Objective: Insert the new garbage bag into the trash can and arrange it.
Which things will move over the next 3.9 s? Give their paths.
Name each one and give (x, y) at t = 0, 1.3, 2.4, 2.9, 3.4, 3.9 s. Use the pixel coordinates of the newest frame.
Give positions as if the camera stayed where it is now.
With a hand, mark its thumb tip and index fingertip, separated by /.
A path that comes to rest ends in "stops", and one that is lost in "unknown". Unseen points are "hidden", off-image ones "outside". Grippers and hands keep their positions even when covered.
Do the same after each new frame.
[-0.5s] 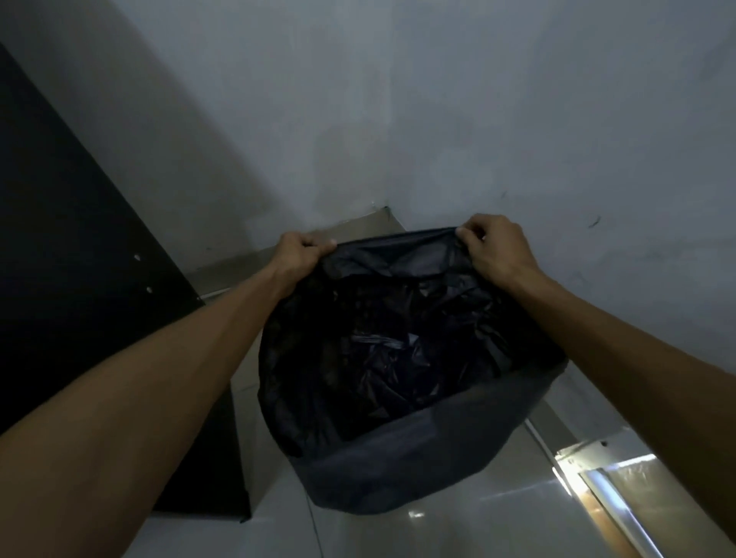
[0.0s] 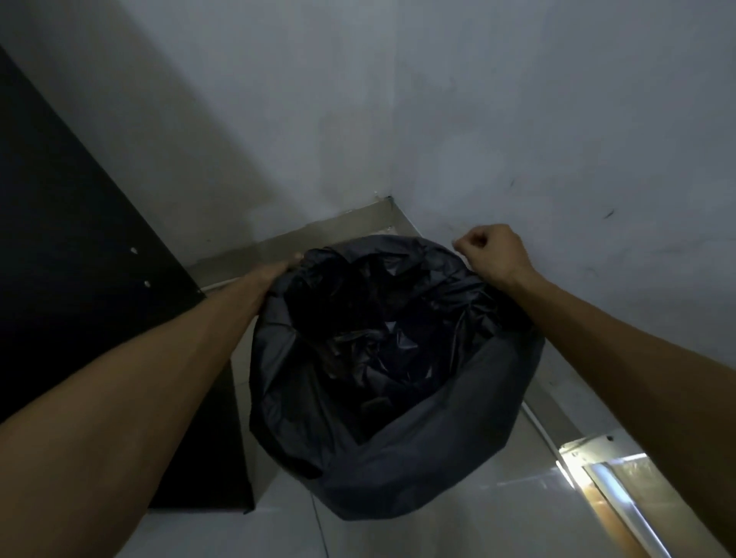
black garbage bag: (391, 370) (390, 379) (382, 356) (385, 358) (388, 351) (386, 342)
left hand: (296, 251)/(296, 267) (453, 545)/(427, 505) (309, 437)/(325, 433) (319, 450)/(325, 431) (300, 426)/(318, 411) (298, 410)/(319, 398)
right hand: (454, 239)/(458, 252) (533, 443)/(530, 487) (469, 428)/(456, 419) (440, 452)/(432, 448) (463, 433)/(452, 422) (477, 410)/(456, 400)

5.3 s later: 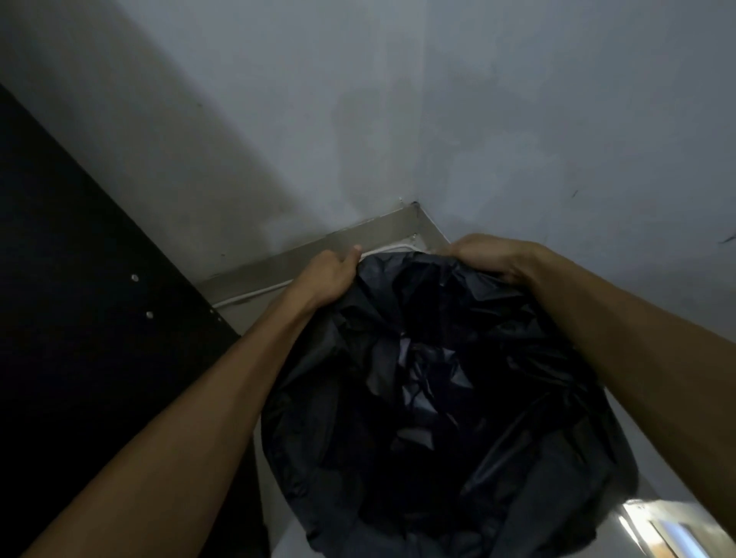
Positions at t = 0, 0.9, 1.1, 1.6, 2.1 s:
black garbage bag: (443, 412) (434, 417) (431, 421) (418, 408) (418, 418)
left hand: (358, 244)/(343, 286) (434, 317)/(413, 309) (567, 529)/(508, 449) (522, 534)/(515, 483) (296, 438)/(299, 445)
right hand: (429, 254)/(437, 275) (600, 341)/(593, 342) (615, 460)/(616, 453) (571, 488)/(563, 484) (540, 468)/(537, 459)

